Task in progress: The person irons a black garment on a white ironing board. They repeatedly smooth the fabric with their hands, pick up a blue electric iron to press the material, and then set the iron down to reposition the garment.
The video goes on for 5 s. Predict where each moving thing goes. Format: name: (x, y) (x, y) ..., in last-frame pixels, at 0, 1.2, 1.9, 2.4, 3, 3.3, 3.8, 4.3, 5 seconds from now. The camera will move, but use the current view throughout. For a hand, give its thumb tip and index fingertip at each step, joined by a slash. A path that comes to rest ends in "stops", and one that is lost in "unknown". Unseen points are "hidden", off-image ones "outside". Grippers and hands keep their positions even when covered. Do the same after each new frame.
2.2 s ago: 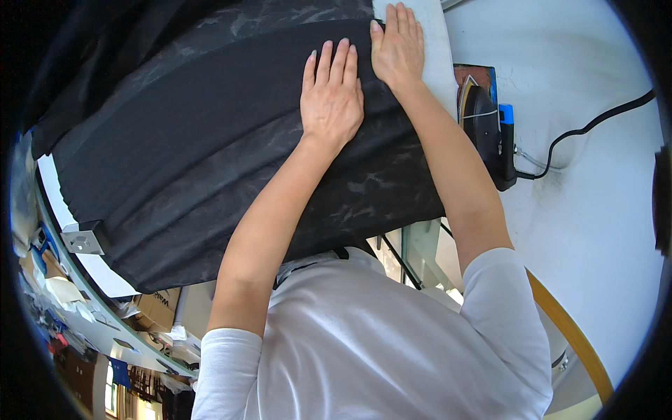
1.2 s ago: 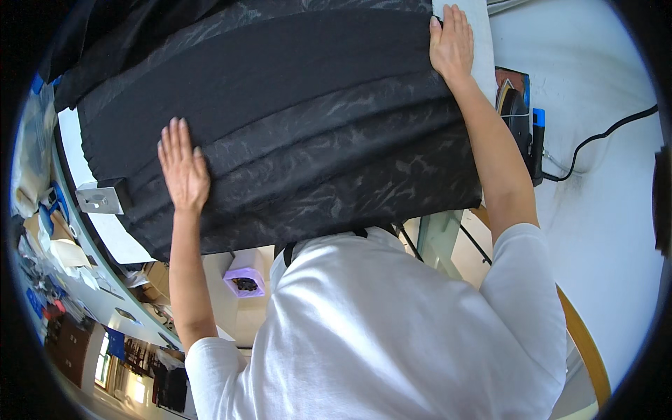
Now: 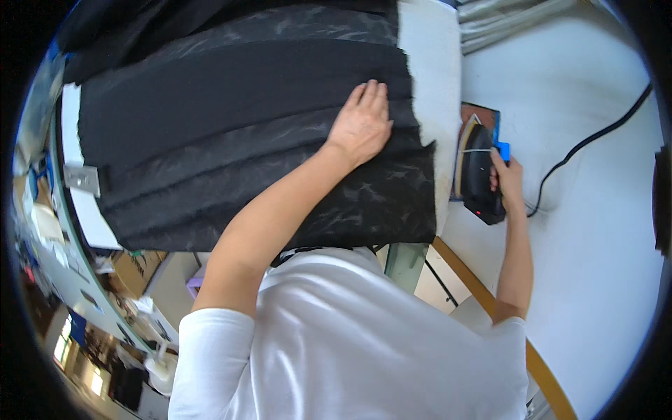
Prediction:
steam iron with blue handle: (483, 168) (370, 101) (230, 122) (175, 146) (150, 156) (146, 160) stops
left hand: (391, 121)/(384, 94) (258, 144)/(240, 119) (148, 153)/(122, 147) (147, 152)/(122, 147) (144, 156)/(121, 151) (141, 157)/(120, 151) (99, 169)/(90, 154) (92, 152)/(84, 149) (104, 178)/(104, 182)
right hand: (496, 150)/(495, 162) (402, 107)/(415, 91) (270, 132)/(283, 107) (204, 153)/(215, 128) (170, 164)/(182, 134) (158, 164)/(169, 135) (155, 163)/(170, 134) (168, 160)/(181, 136) (162, 164)/(175, 141)

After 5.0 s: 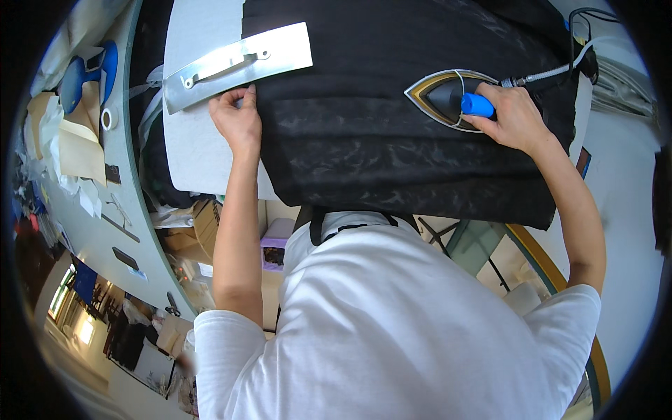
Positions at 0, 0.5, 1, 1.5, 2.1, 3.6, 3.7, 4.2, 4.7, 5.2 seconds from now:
steam iron with blue handle: (462, 101) (462, 102) (461, 101) (475, 104) (426, 98) (419, 94) (419, 94) (427, 97) (444, 100) (345, 93)
left hand: (251, 88)/(244, 95) (329, 123)/(312, 81) (365, 128)/(360, 85) (356, 126)/(353, 85) (337, 126)/(332, 85) (277, 110)/(270, 97) (270, 101)/(264, 94) (259, 94)/(257, 82) (252, 103)/(256, 85) (253, 100)/(257, 83)
right hand: (467, 117)/(483, 103) (468, 118)/(484, 104) (465, 121)/(476, 101) (481, 123)/(493, 107) (422, 116)/(441, 98) (222, 87)/(219, 67) (288, 138)/(281, 116) (439, 117)/(448, 95) (448, 119)/(461, 107) (343, 114)/(368, 97)

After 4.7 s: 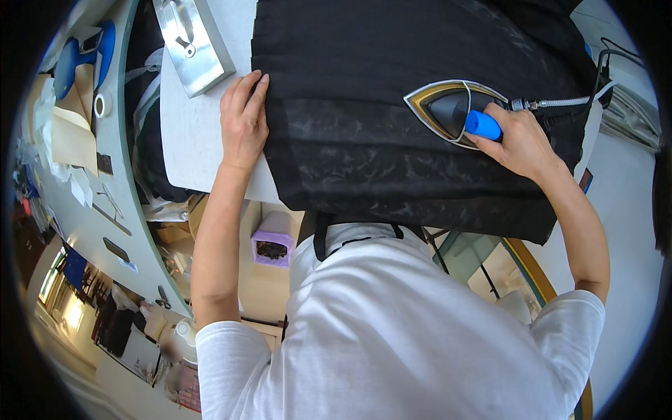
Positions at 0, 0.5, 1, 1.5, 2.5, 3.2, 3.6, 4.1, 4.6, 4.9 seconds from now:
steam iron with blue handle: (468, 115) (369, 99) (334, 99) (364, 99) (302, 71) (301, 71) (284, 55) (282, 54) (313, 63) (315, 69)
black pleated garment: (404, 115) (404, 115) (404, 115) (406, 55) (398, 128) (406, 124) (432, 61) (439, 75) (405, 125) (407, 130)
left hand: (259, 97)/(265, 78) (260, 94)/(266, 76) (261, 94)/(254, 86) (265, 87)/(257, 91) (263, 89)/(257, 89) (265, 92)/(262, 95) (268, 90)/(267, 96) (269, 86)/(266, 90) (264, 80)/(260, 87) (262, 80)/(259, 87)
right hand: (469, 136)/(483, 124) (364, 122)/(391, 105) (325, 116)/(354, 93) (355, 111)/(380, 88) (287, 77)/(316, 53) (290, 75)/(319, 52) (269, 52)/(304, 36) (264, 54)/(299, 33) (296, 59)/(331, 46) (304, 69)/(338, 55)

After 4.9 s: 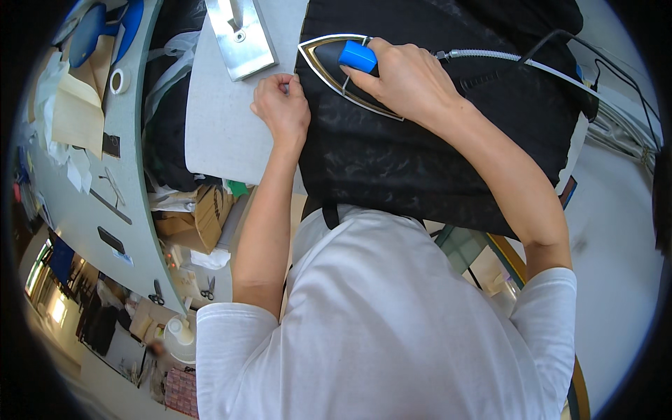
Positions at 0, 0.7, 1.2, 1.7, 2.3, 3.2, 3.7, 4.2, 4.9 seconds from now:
steam iron with blue handle: (359, 73) (383, 83) (361, 90) (448, 106) (574, 168) (560, 209) (562, 212) stops
black pleated garment: (420, 134) (425, 142) (417, 157) (477, 113) (535, 157) (535, 157) (464, 138) (425, 103) (418, 107)
left hand: (294, 76)/(290, 82) (293, 77)/(292, 74) (290, 77)/(289, 73) (284, 79)/(283, 70) (260, 67)/(222, 71) (171, 141)/(165, 142) (276, 176)/(269, 177) (298, 166)/(286, 166) (284, 158)/(277, 153)
right hand: (351, 71)/(377, 64) (368, 95)/(388, 77) (346, 114)/(365, 90) (415, 121)/(426, 103) (568, 168)/(571, 163) (563, 201)/(561, 210) (573, 188)/(577, 187) (445, 145)/(452, 143) (450, 125)/(454, 125)

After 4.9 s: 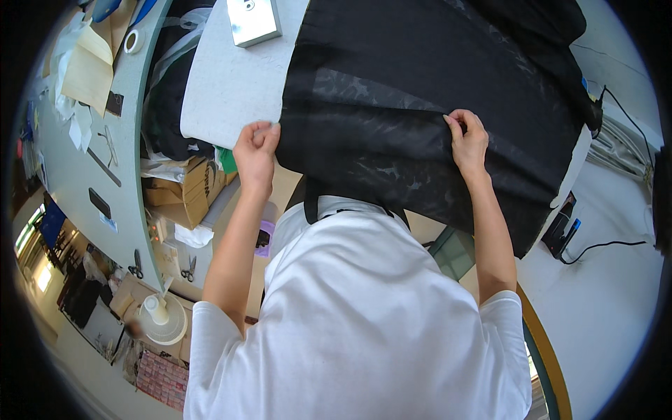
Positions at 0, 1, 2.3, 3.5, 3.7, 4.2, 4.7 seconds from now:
black pleated garment: (420, 105) (428, 95) (430, 109) (430, 111) (432, 111) (433, 104) (436, 101)
left hand: (277, 131)/(271, 126) (293, 94)/(286, 75) (293, 64)/(295, 59) (334, 77)/(301, 57) (335, 77)/(300, 58) (349, 80)/(301, 58) (351, 82)/(310, 57)
right hand: (449, 117)/(453, 117) (452, 117)/(453, 117) (451, 102)/(454, 103) stops

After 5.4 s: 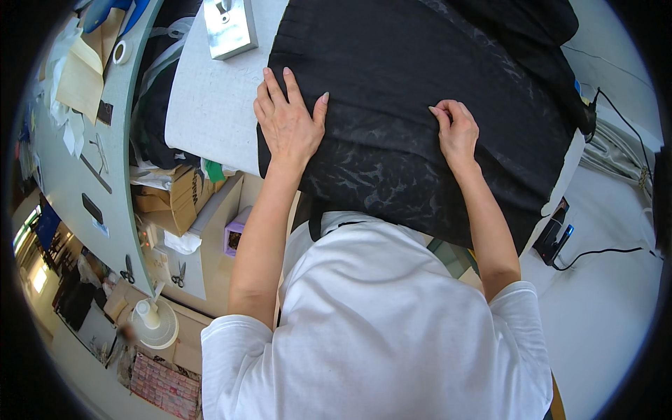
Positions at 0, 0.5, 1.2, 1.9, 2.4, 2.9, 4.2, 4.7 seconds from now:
rectangular metal weight with handle: (229, 22) (229, 22) (229, 22) (229, 22) (229, 22) (229, 22) (229, 22) (260, 24)
black pleated garment: (415, 110) (418, 114) (415, 105) (415, 105) (415, 105) (410, 94) (371, 93) (380, 99)
left hand: (324, 96)/(285, 70) (324, 97)/(284, 70) (323, 98)/(287, 72) (291, 94)/(281, 75) (274, 90)/(275, 77) (272, 78)/(268, 78) (280, 81)/(279, 81) (279, 79)/(278, 79)
right hand: (434, 107)/(441, 109) (435, 109)/(441, 110) (330, 137)/(336, 90) (330, 136)/(337, 88) unknown

